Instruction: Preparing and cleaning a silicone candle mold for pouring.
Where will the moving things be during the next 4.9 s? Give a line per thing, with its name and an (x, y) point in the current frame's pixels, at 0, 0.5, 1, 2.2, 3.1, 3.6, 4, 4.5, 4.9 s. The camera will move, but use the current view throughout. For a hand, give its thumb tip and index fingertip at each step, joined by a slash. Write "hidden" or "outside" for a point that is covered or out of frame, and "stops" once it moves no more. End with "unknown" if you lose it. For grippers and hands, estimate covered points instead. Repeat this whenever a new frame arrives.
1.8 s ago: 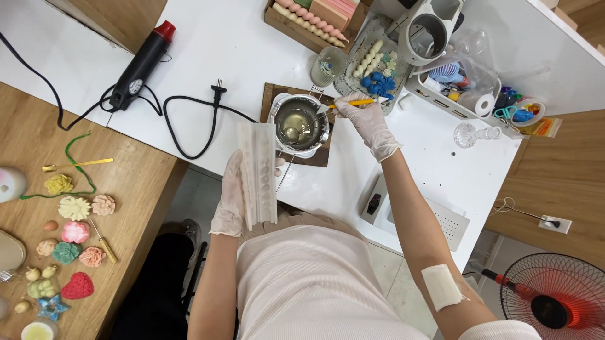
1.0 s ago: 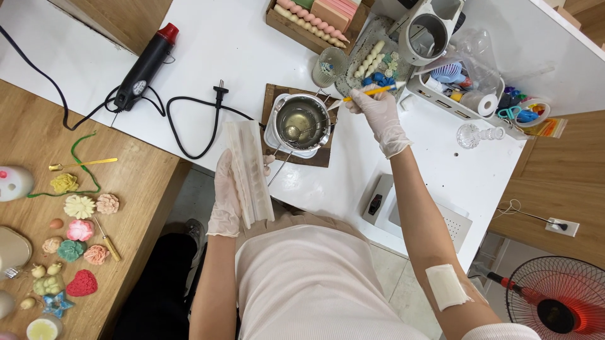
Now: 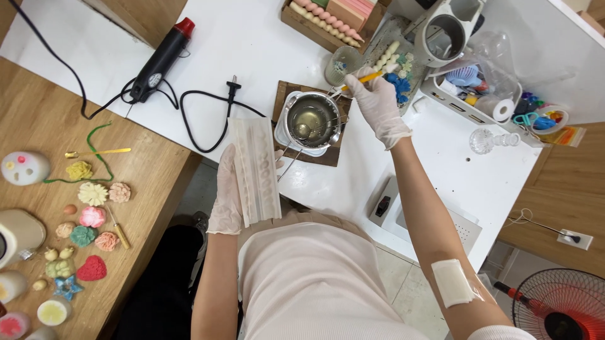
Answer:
long translucent white silicone candle mold: (255, 170) (265, 148) (293, 120) (309, 113) (304, 99) (305, 95) (302, 88) (304, 82) (298, 74)
yellow sculpting tool with white tips: (367, 78) (358, 92) (358, 91) (361, 117) (361, 112) (358, 117) stops
left hand: (231, 143)/(265, 136) (233, 114)/(280, 106) (266, 87)/(303, 83) (294, 76)/(325, 79) (288, 63)/(317, 67) (290, 57)/(321, 58) (287, 51)/(318, 52) (289, 44)/(322, 48) (280, 36)/(312, 33)
right hand: (347, 79)/(348, 83) (325, 94)/(331, 91) (329, 88)/(334, 87) (334, 118)/(336, 118) (336, 109)/(336, 108) (333, 118)/(335, 117) (332, 118)/(337, 118) (326, 131)/(326, 127) (330, 125)/(330, 122)

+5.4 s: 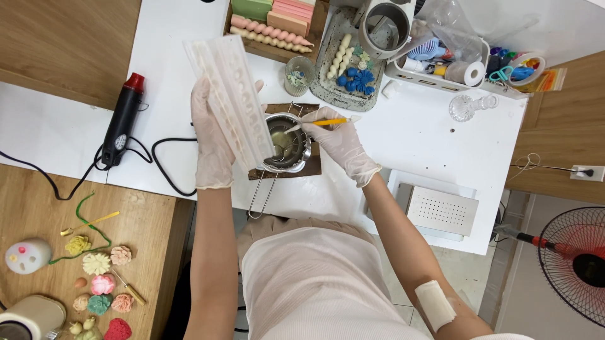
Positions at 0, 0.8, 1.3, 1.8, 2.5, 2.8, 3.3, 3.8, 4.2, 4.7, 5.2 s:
long translucent white silicone candle mold: (231, 102) (240, 208) (239, 210) (232, 212) (283, 189) (322, 170) (319, 145) (316, 172) (318, 182) (319, 176) (328, 177)
yellow sculpting tool with white tips: (324, 123) (318, 103) (319, 99) (329, 92) (377, 134) (406, 144) (400, 150) (381, 97) (365, 84) (444, 115) (457, 156)
left hand: (200, 80)/(231, 65) (223, 186)/(251, 181) (226, 188)/(255, 185) (215, 189)/(242, 181) (246, 155)/(295, 137) (279, 144)/(324, 119) (277, 155)/(304, 107) (283, 182)/(315, 164) (293, 182)/(326, 166) (292, 153)/(346, 132) (294, 162)/(353, 132)
right hand: (304, 126)/(306, 124) (298, 113)/(299, 110) (303, 109)/(302, 105) (312, 95)/(312, 97) (359, 135)/(358, 128) (390, 142)/(387, 136) (387, 145)/(385, 126) (369, 105)/(355, 83) (352, 79)/(330, 73) (445, 103)/(427, 94) (437, 138)/(435, 138)

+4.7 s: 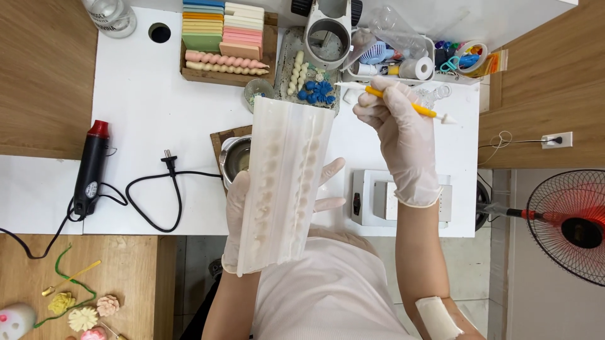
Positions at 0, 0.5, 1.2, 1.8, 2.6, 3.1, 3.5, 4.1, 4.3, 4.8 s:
long translucent white silicone candle mold: (285, 184) (292, 184) (299, 181) (286, 184) (255, 212) (248, 214) (254, 212) stops
yellow sculpting tool with white tips: (397, 101) (411, 140) (372, 148) (348, 143) (271, 200) (262, 201) (259, 200) (260, 198) (256, 192) (257, 194)
left hand: (250, 168)/(305, 136) (252, 177)/(311, 135) (293, 173)/(321, 144) (281, 167)/(304, 143) (237, 198)/(259, 189) (230, 200)/(251, 190) (238, 199)/(254, 191) (237, 198)/(255, 188) (242, 196)/(257, 186) (246, 201)/(259, 194)
right hand: (395, 90)/(377, 84) (389, 127)/(388, 126) (329, 129)/(342, 133) (312, 141)/(322, 141) (269, 198)/(258, 181) (260, 194)/(252, 185) (261, 197)/(253, 185) (261, 196)/(252, 183) (262, 191)/(248, 177) (259, 192)/(249, 179)

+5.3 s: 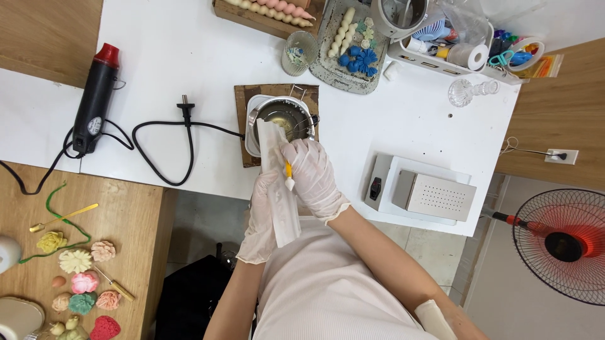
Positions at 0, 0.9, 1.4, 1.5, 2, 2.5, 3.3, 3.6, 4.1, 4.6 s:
yellow sculpting tool with white tips: (288, 169) (291, 162) (324, 144) (322, 147) (316, 153) (305, 169) (306, 169) (303, 161) (308, 164) (305, 155)
left hand: (273, 173)/(283, 163) (275, 175)/(287, 171) (268, 167)/(279, 150) (268, 166)/(279, 147) (276, 163)/(282, 147) (272, 169)/(281, 159) (268, 175)/(282, 168) (270, 175)/(283, 168) (271, 174)/(283, 170) (270, 178)/(283, 175)
right hand: (288, 164)/(282, 148) (290, 157)/(288, 144) (302, 138)/(305, 144) (299, 143)/(302, 150) (296, 147)/(302, 154) (288, 163)/(296, 162) (288, 160)/(295, 159) (287, 153)/(294, 152) (290, 154)/(297, 156) (290, 146)/(296, 146)

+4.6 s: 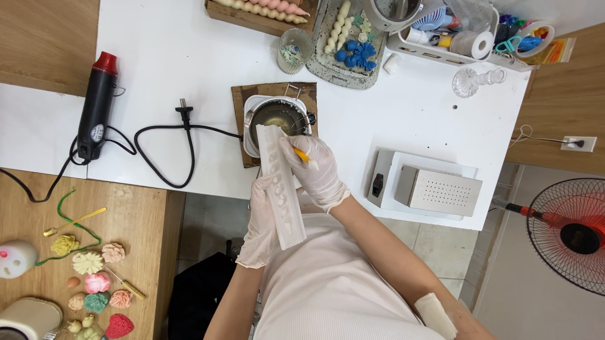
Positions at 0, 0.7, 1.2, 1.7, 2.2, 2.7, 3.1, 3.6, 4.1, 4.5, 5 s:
yellow sculpting tool with white tips: (300, 154) (325, 142) (314, 144) (323, 137) (326, 172) (321, 169) (318, 162) (314, 153) (322, 137) (324, 135) (324, 145)
left hand: (268, 178)/(281, 174) (262, 170)/(279, 155) (259, 173)/(276, 159) (259, 172)/(278, 157) (257, 168)/(278, 155) (257, 171)/(279, 158) (259, 175)/(279, 162) (260, 173)/(280, 162) (263, 173)/(284, 162) (262, 171)/(292, 159) (262, 170)/(290, 158)
right hand: (284, 146)/(290, 146) (303, 138)/(303, 144) (293, 143)/(297, 145) (303, 132)/(303, 136) (303, 168)/(312, 172) (299, 167)/(307, 165) (298, 159)/(307, 159) (295, 149)/(302, 147) (303, 130)/(306, 132) (306, 130)/(308, 136) (307, 142)/(311, 144)

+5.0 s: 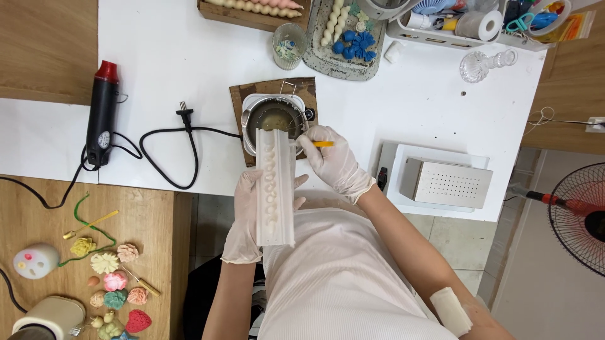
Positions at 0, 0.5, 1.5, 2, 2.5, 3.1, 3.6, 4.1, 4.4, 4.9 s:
long translucent white silicone candle mold: (275, 187) (276, 189) (273, 184) (283, 174) (277, 170) (259, 183) (268, 183) (275, 191) (260, 194) outside
yellow sculpting tool with white tips: (320, 144) (318, 151) (321, 150) (316, 134) (312, 130) (317, 141) (316, 133) (352, 100) (355, 95) (343, 93)
left hand: (258, 171)/(286, 157) (260, 173)/(283, 161) (256, 168)/(284, 152) (266, 160)/(292, 144) (262, 157)/(288, 145) (248, 165)/(277, 156) (256, 165)/(284, 151) (257, 181)/(285, 158) (226, 182)/(258, 140) outside/(149, 317)
right hand: (302, 141)/(306, 143) (298, 149)/(304, 149) (298, 145)/(301, 147) (296, 133)/(300, 133) (291, 128)/(295, 129) (298, 133)/(297, 135) (301, 127)/(310, 128) (333, 98)/(325, 102) (341, 91)/(329, 98) (331, 94)/(322, 98)

